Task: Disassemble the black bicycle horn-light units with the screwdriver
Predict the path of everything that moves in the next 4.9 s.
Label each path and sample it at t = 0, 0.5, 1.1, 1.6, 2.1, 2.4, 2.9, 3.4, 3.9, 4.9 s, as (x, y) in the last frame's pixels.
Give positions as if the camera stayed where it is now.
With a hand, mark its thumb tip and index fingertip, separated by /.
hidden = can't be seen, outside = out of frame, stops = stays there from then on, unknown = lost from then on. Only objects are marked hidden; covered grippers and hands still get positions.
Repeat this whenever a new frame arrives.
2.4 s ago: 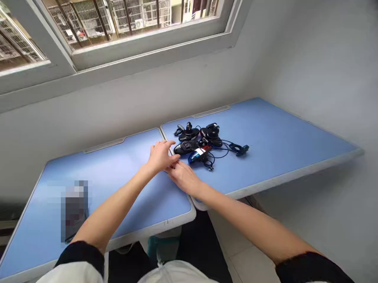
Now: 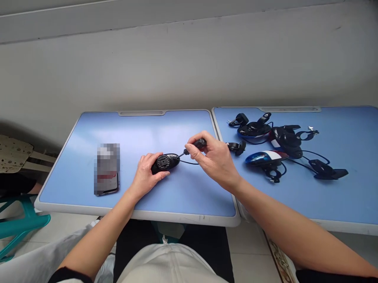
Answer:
black-handled screwdriver: (194, 147) (186, 142) (183, 144) (184, 143) (185, 143) (185, 148) (184, 144) (184, 144) (179, 144) (169, 148)
right hand: (185, 145)/(191, 148) (183, 145)/(185, 143) (181, 145)/(181, 144) (182, 146)/(184, 139) (179, 146)/(185, 141) (183, 150)/(185, 145) (176, 144)/(186, 144) (182, 148)/(183, 142) (174, 149)/(181, 146) (170, 153)/(167, 150)

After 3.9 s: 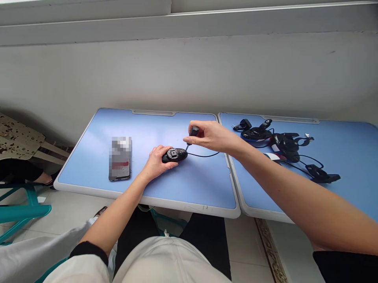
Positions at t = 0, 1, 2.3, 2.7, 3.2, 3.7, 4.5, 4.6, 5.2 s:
black-handled screwdriver: (191, 137) (184, 138) (160, 145) (162, 148) (161, 148) (164, 144) stops
left hand: (177, 164)/(176, 150) (176, 165)/(171, 150) (176, 165)/(171, 155) (175, 164)/(170, 156) (176, 165)/(172, 156) (175, 163)/(170, 153) (176, 163)/(170, 157) stops
right hand: (186, 141)/(193, 139) (185, 142)/(182, 139) (158, 153)/(157, 150) (158, 152)/(158, 149) (159, 153)/(158, 152) (158, 151)/(161, 150) (154, 148)/(161, 147) (159, 150)/(159, 146) (156, 149)/(162, 147)

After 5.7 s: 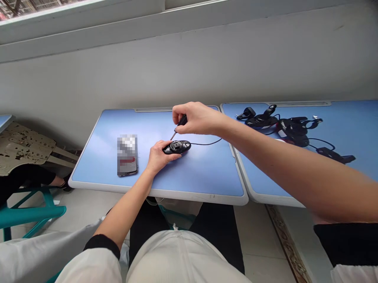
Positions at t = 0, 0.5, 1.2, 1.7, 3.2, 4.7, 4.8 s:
black-handled screwdriver: (180, 126) (199, 127) (198, 129) (198, 129) (210, 167) (221, 158) (221, 156)
black horn-light body with wired switch: (177, 147) (177, 147) (177, 146) (177, 147) (183, 140) (195, 133) (195, 132)
red, white and blue light cover: hidden hidden hidden hidden (193, 147) (201, 142) (201, 141)
left hand: (180, 155)/(176, 144) (180, 155)/(176, 143) (180, 155)/(176, 143) (181, 155)/(176, 143) (187, 147)/(182, 140) (199, 141)/(197, 136) (198, 139)/(197, 135)
right hand: (181, 131)/(178, 128) (197, 131)/(199, 129) (198, 133)/(197, 131) (198, 134)/(198, 132) (194, 147)/(195, 143) (199, 144)/(199, 141) (198, 143)/(199, 142)

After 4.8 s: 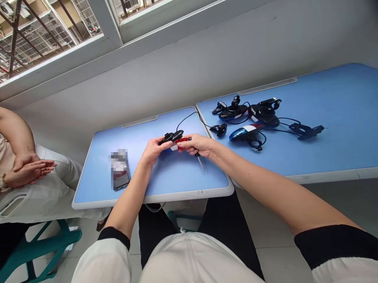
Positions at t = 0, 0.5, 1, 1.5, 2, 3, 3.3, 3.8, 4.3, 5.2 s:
black-handled screwdriver: (197, 155) (201, 154) (201, 156) (191, 138) (159, 138) (151, 141) (150, 142) (154, 140) (153, 144) (186, 156)
black horn-light body with wired switch: (171, 138) (177, 139) (176, 143) (172, 150) (170, 151) (169, 152) (170, 152) (170, 152) (170, 153) (168, 147)
red, white and blue light cover: (178, 145) (186, 141) (184, 145) (177, 155) (175, 157) (174, 157) (175, 157) (175, 156) (176, 156) (175, 152)
left hand: (173, 144)/(174, 140) (177, 146)/(177, 142) (180, 150)/(177, 141) (177, 160)/(171, 145) (174, 160)/(167, 153) (173, 159)/(169, 151) (173, 159)/(169, 149) (173, 159)/(169, 152) (173, 159)/(169, 151) (171, 155)/(170, 146)
right hand: (175, 147)/(177, 146) (178, 148)/(182, 144) (178, 152)/(182, 146) (183, 119)/(183, 121) (149, 139)/(159, 139) (153, 146)/(150, 142) (144, 147)/(150, 145) (152, 142)/(151, 141) (156, 149)/(150, 149) (170, 156)/(177, 151)

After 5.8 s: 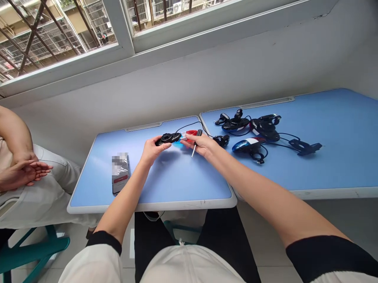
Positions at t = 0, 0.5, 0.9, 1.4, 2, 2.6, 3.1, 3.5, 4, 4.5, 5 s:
black-handled screwdriver: (197, 141) (195, 137) (202, 155) (196, 157) (196, 156) (194, 155) (192, 156) (192, 157) (192, 157) (193, 149) (201, 150)
black horn-light body with wired switch: (168, 138) (168, 146) (170, 151) (172, 153) (172, 152) (173, 154) (172, 154) (171, 153) (172, 153) (170, 145) (174, 146)
red, white and blue light cover: (185, 138) (184, 130) stops
left hand: (172, 145)/(169, 139) (171, 152)/(167, 144) (171, 158)/(169, 148) (174, 160)/(171, 149) (174, 160)/(171, 150) (173, 161)/(171, 151) (173, 161)/(170, 151) (173, 161)/(170, 150) (174, 161)/(171, 151) (169, 150)/(169, 150) (174, 151)/(173, 150)
right hand: (184, 136)/(188, 133) (184, 133)/(186, 129) (190, 150)/(191, 145) (184, 151)/(185, 152) (183, 149)/(185, 151) (182, 149)/(185, 151) (180, 149)/(184, 151) (181, 149)/(184, 151) (181, 148)/(185, 151) (182, 142)/(184, 143) (187, 143)/(188, 144)

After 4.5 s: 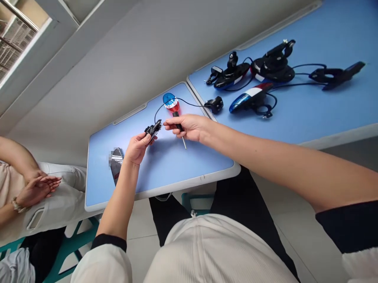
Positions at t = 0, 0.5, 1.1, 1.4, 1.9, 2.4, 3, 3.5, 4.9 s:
black-handled screwdriver: (179, 127) (184, 126) (184, 128) (176, 143) (190, 134) (198, 150) (197, 148) (181, 166) (191, 139)
black horn-light body with wired switch: (153, 130) (156, 130) (156, 132) (157, 132) (158, 134) (158, 136) (158, 139) (161, 141) (166, 147)
left hand: (152, 135)/(154, 135) (154, 136)/(157, 134) (154, 139)/(158, 134) (154, 140)/(157, 136) (157, 143)/(157, 137) (159, 147)/(156, 131) (159, 149)/(157, 133) (161, 151)/(160, 136) (166, 156)/(166, 142)
right hand: (165, 122)/(166, 123) (167, 122)/(168, 123) (173, 134)/(165, 130) (180, 142)/(164, 133) (178, 142)/(167, 135) (184, 145)/(169, 138) (183, 146)/(167, 139) (181, 165)/(165, 163) (180, 148)/(181, 146)

